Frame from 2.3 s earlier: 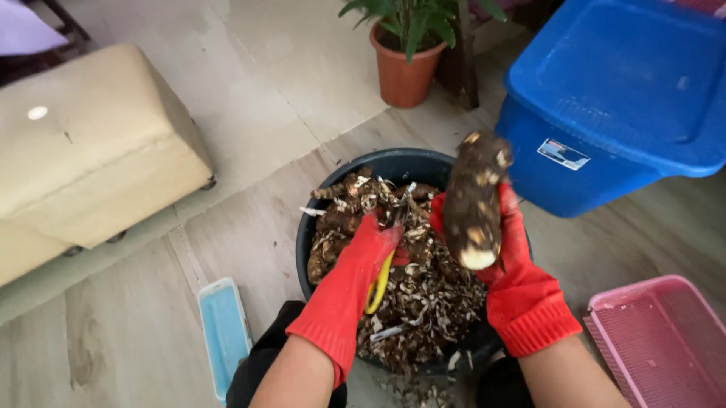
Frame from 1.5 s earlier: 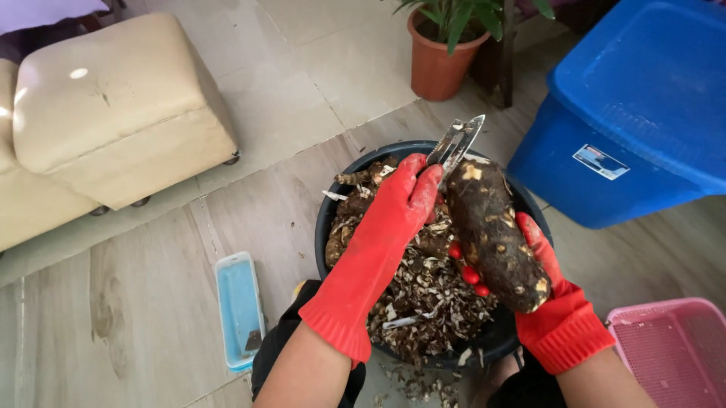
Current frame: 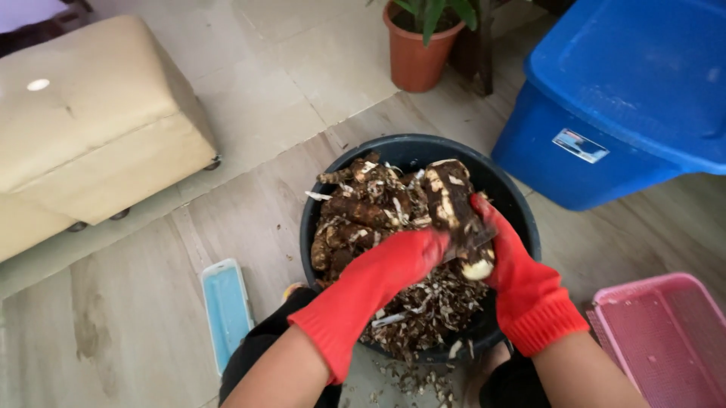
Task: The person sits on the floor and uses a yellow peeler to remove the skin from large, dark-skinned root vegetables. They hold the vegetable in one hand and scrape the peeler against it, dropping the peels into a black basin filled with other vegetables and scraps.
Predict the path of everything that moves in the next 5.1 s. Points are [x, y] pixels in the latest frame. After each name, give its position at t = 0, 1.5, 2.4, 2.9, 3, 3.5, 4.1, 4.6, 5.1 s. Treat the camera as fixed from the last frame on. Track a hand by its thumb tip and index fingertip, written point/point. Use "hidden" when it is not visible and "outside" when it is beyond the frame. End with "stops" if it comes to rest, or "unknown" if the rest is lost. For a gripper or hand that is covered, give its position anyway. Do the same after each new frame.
large dark-skinned root vegetable: [458, 218] [453, 219] [440, 224] [408, 270] [415, 280] [419, 277] [423, 289] stops
yellow-handled peeler: [442, 256] [412, 190] [390, 227] [375, 255] [374, 255] [406, 285] [400, 287] [390, 275] [412, 303]
left hand: [441, 254]/[435, 265] [418, 203]/[406, 197] [397, 212]/[387, 209] [378, 259]/[373, 256] [379, 253]/[378, 253] [412, 284]/[402, 295] [402, 291]/[393, 292] [396, 277]/[381, 283] [418, 304]/[404, 310]
right hand: [476, 194]/[454, 206] [479, 194]/[441, 213] [447, 217]/[441, 211] [416, 268]/[411, 271] [426, 273]/[420, 279] [437, 261]/[426, 271] [440, 273]/[426, 283] stops

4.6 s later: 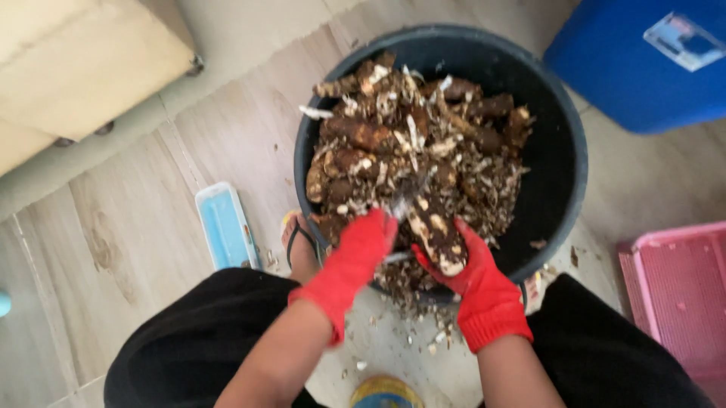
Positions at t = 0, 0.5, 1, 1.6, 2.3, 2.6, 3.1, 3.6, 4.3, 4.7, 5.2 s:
large dark-skinned root vegetable: [436, 231] [433, 229] [432, 231] [426, 234] [429, 229] [429, 229] [436, 234] [440, 221] [430, 245] [414, 238] [415, 235]
yellow-handled peeler: [392, 219] [416, 254] [400, 214] [417, 246] [418, 250] [408, 245] [384, 235] [347, 211] stops
silver Y-shaped peeler: [399, 256] [399, 256] [399, 256] [399, 256] [399, 256] [399, 256] [399, 256] [397, 243] [394, 222] [393, 275] [402, 236]
left hand: [400, 220]/[384, 224] [422, 254]/[407, 256] [402, 222]/[389, 229] [424, 252]/[409, 252] [427, 258]/[409, 260] [416, 256]/[401, 256] [392, 240]/[385, 245] [397, 251]/[396, 251] [391, 240]/[386, 225] [393, 273]/[396, 254] [399, 248]/[398, 234]
right hand: [454, 215]/[436, 223] [455, 216]/[435, 225] [453, 217]/[432, 226] [454, 233]/[446, 243] [453, 231]/[433, 232] [454, 219]/[438, 226] [454, 218]/[444, 235] [463, 208]/[450, 214] [420, 246]/[439, 229] [395, 268]/[433, 241] [388, 250]/[430, 238]

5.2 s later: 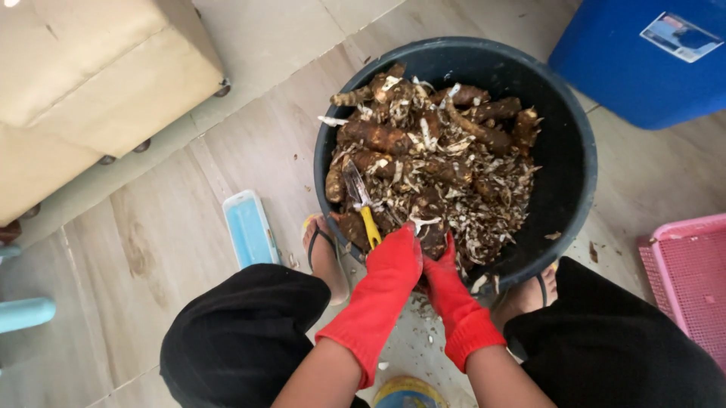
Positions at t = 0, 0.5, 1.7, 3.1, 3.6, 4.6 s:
silver Y-shaped peeler: [416, 229] [421, 222] [423, 245] [424, 238] [424, 229] [423, 211]
left hand: [414, 239]/[413, 227] [420, 229]/[417, 220] [425, 262]/[419, 249] [421, 248]/[420, 235] [424, 242]/[419, 231] [427, 220]/[421, 218]
right hand: [403, 240]/[444, 231] [409, 242]/[447, 232] [445, 222]/[439, 235] [448, 231]/[426, 239] [452, 232]/[423, 236] [455, 230]/[426, 234]

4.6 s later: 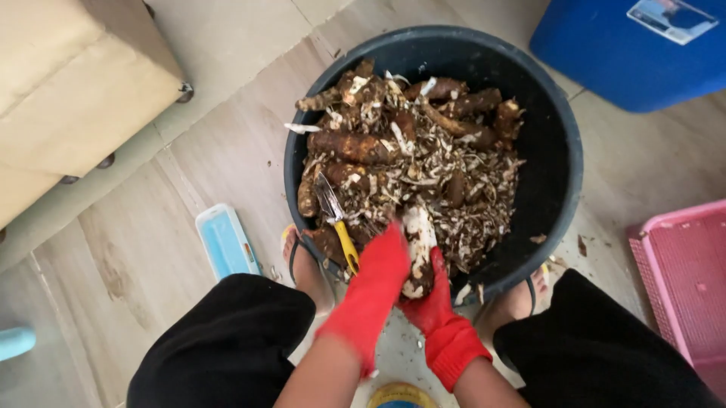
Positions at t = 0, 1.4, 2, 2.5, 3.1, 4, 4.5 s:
silver Y-shaped peeler: [399, 227] [399, 193] [423, 251] [406, 275] [407, 243] [412, 220] [408, 208]
left hand: [404, 238]/[399, 233] [387, 208]/[393, 198] [409, 255]/[420, 248] [403, 284]/[403, 266] [406, 266]/[410, 251] [413, 233]/[414, 219] [405, 217]/[403, 206]
right hand: [436, 245]/[406, 249] [441, 252]/[425, 256] [474, 219]/[456, 210] [399, 279]/[426, 237] [396, 273]/[426, 240] [398, 271]/[428, 240] [410, 265]/[422, 233]

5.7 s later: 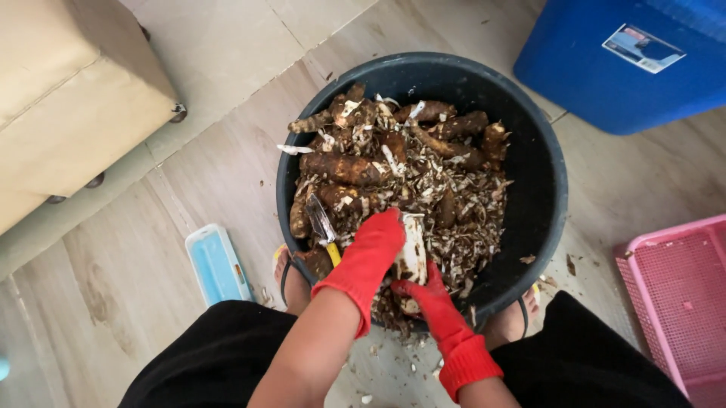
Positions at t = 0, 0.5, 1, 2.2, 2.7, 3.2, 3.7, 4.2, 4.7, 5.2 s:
silver Y-shaped peeler: [403, 219] [405, 208] [399, 239] [396, 253] [392, 239] [393, 233] [395, 224] [398, 227] [397, 217] [394, 286]
left hand: [400, 225]/[393, 209] [403, 215]/[400, 207] [401, 265]/[404, 245] [395, 269]/[394, 248] [389, 248]/[388, 234] [388, 238]/[389, 232] [394, 232]/[392, 222] [394, 241]/[390, 231] [392, 221]/[393, 216] [399, 295]/[390, 282]
right hand: [396, 282]/[429, 258] [393, 280]/[425, 266] [398, 286]/[429, 264] [400, 276]/[433, 266] [395, 278]/[424, 260] [398, 283]/[421, 264] [390, 275]/[421, 257] [389, 273]/[428, 256] [380, 280]/[415, 261] [390, 279]/[427, 258]

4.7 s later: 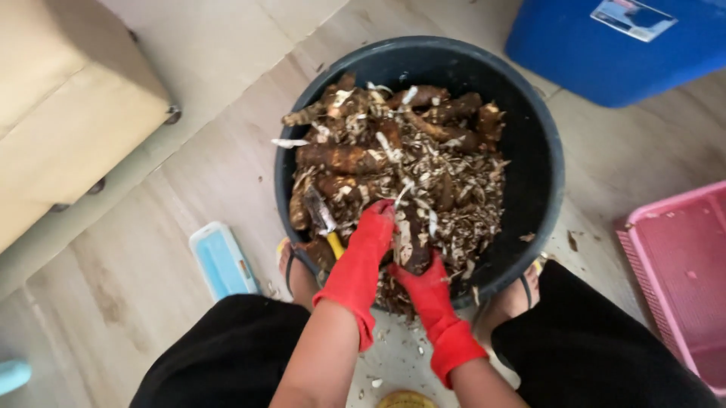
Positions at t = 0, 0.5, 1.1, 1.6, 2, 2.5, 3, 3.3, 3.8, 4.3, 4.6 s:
silver Y-shaped peeler: [397, 202] [397, 268] [402, 218] [407, 221] [403, 214] [394, 207] [399, 205] [407, 197] [398, 276] stops
left hand: [392, 206]/[393, 201] [402, 277]/[392, 266] [402, 229]/[401, 214] [400, 235]/[399, 216] [402, 230]/[398, 211] [391, 222]/[390, 223] [391, 225]/[388, 221] [399, 206]/[408, 195] [392, 270]/[398, 284] [393, 274]/[398, 277] [397, 298]/[396, 269]
right hand: [383, 263]/[417, 244] [392, 263]/[428, 240] [395, 277]/[430, 240] [397, 272]/[431, 242] [393, 273]/[431, 241] [387, 274]/[432, 239] [383, 273]/[435, 235] [396, 264]/[417, 246] [396, 268]/[437, 234] [401, 270]/[439, 237] [405, 268]/[441, 237]

